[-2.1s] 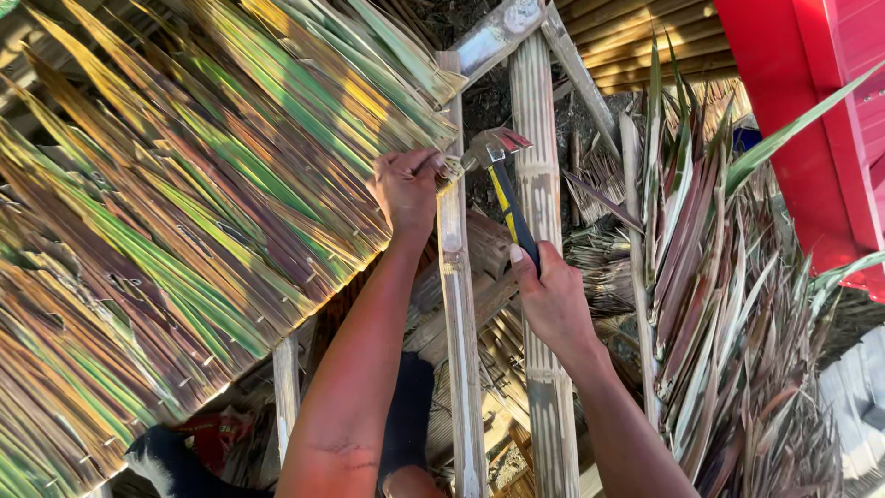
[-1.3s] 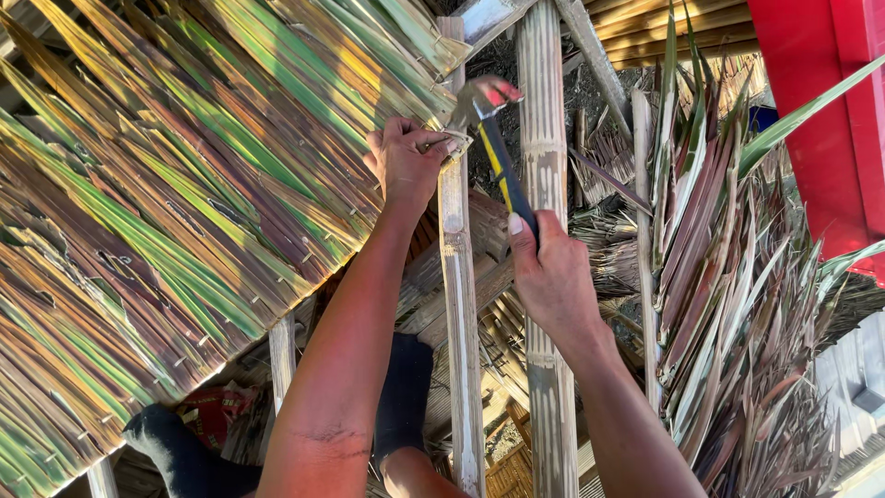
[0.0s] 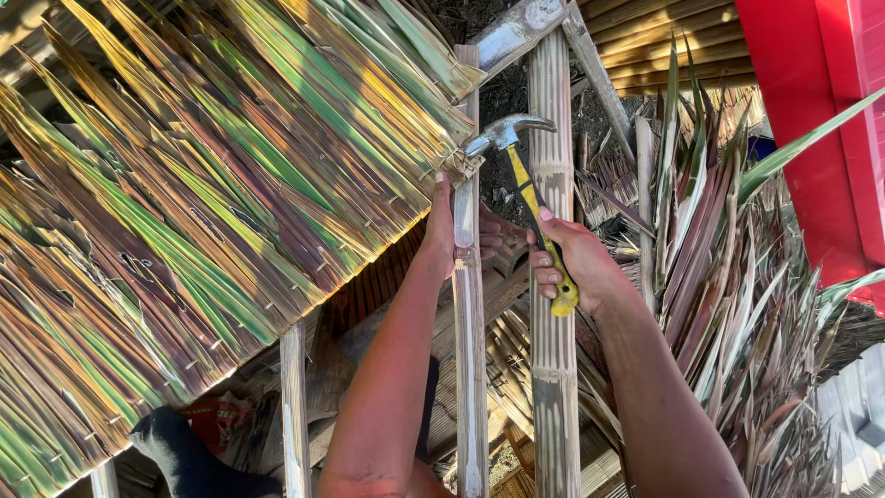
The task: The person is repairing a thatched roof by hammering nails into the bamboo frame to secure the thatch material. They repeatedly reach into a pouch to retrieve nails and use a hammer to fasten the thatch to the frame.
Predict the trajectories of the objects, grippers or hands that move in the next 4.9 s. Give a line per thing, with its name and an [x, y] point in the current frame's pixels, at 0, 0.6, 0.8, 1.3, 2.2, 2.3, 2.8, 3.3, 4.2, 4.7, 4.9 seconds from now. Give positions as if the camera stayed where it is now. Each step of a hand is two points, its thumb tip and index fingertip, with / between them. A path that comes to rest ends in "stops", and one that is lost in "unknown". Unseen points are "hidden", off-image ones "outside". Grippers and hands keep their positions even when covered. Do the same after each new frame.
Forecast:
claw hammer with yellow and black handle: [528, 198] [596, 151] [507, 176] [579, 132] [507, 182] [492, 200] outside outside outside outside [279, 315]
left hand: [434, 180]/[484, 213] [439, 174]/[480, 218] [442, 172]/[480, 219] [435, 171]/[474, 218] [442, 176]/[478, 219] [443, 178]/[484, 214] outside/[238, 491] outside outside outside [205, 311]/[208, 301]
right hand: [547, 213]/[539, 244] [559, 233]/[561, 238] [534, 223]/[543, 224] [549, 227]/[552, 222] [518, 241]/[531, 236] [505, 243]/[521, 243] outside outside outside outside [310, 354]/[353, 350]

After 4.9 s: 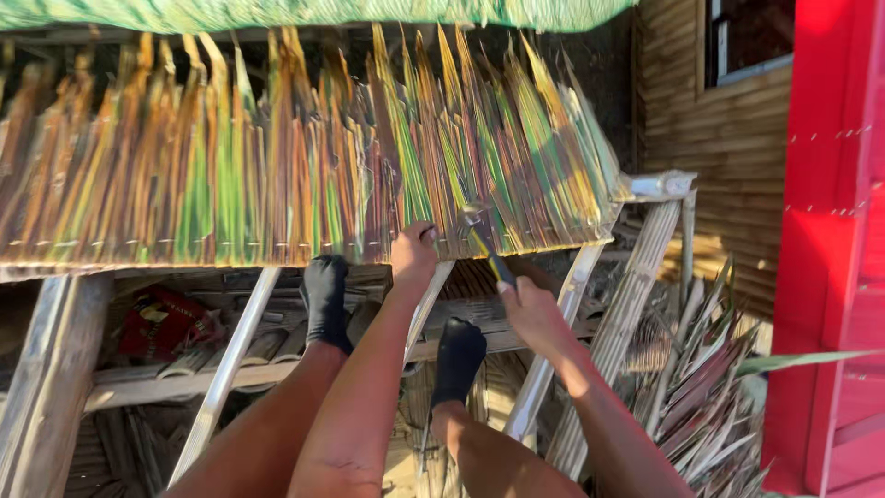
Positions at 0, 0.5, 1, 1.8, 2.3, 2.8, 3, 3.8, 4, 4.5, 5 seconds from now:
claw hammer with yellow and black handle: [492, 255] [493, 277] [498, 271] [489, 275] [489, 272] [537, 255] [475, 255] [492, 262] [504, 290] outside outside
green and brown palm thatch panel: [249, 173] [249, 173] [249, 173] [278, 174] [290, 172] [293, 170] [284, 168] [288, 156] [261, 172] stops
left hand: [432, 229]/[432, 225] [449, 254]/[453, 253] [451, 253]/[453, 251] [408, 247]/[402, 243] [412, 244]/[404, 240] [411, 242]/[404, 240] [410, 246]/[402, 244] [411, 253]/[412, 246] [384, 293]/[391, 284] outside outside
right hand: [501, 285]/[516, 300] [500, 308]/[499, 321] [503, 303]/[507, 312] [494, 303]/[497, 309] [493, 300]/[495, 310] [525, 291]/[515, 297] [480, 283]/[492, 295] [492, 289]/[504, 304] [526, 334]/[538, 345] outside outside

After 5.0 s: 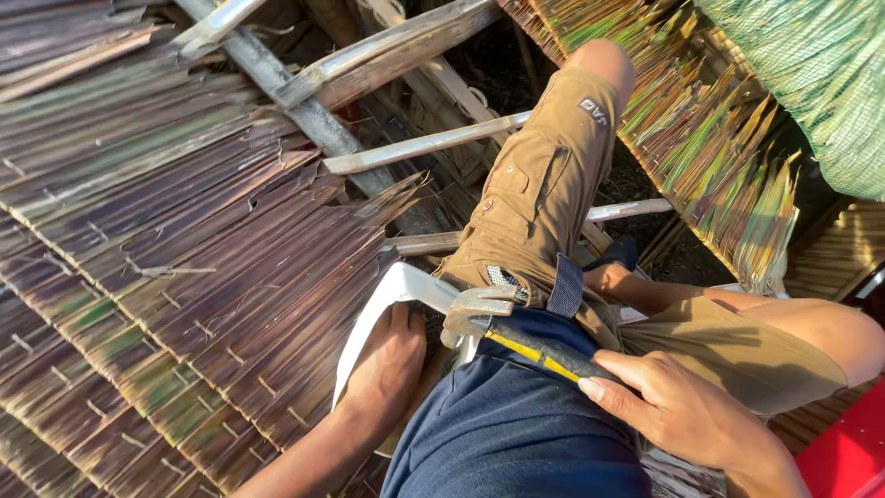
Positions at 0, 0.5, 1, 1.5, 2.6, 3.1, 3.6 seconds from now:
claw hammer with yellow and black handle: [534, 351] [519, 340] [528, 339] [754, 125] [610, 100] [609, 121] [611, 117]
green and brown palm thatch panel: [629, 35] [629, 35] [629, 35] [629, 35] [629, 35] [629, 35] [612, 24]
left hand: [421, 354]/[409, 331] [401, 347]/[409, 325] [411, 334]/[412, 320] outside [597, 90]/[603, 87] [590, 95]/[597, 94] [546, 21]/[535, 25]
right hand: [582, 384]/[594, 362] [571, 371]/[590, 377] [581, 371]/[581, 374] [767, 163]/[728, 167] [606, 112]/[599, 127] [601, 127]/[589, 143] [604, 123]/[588, 142]

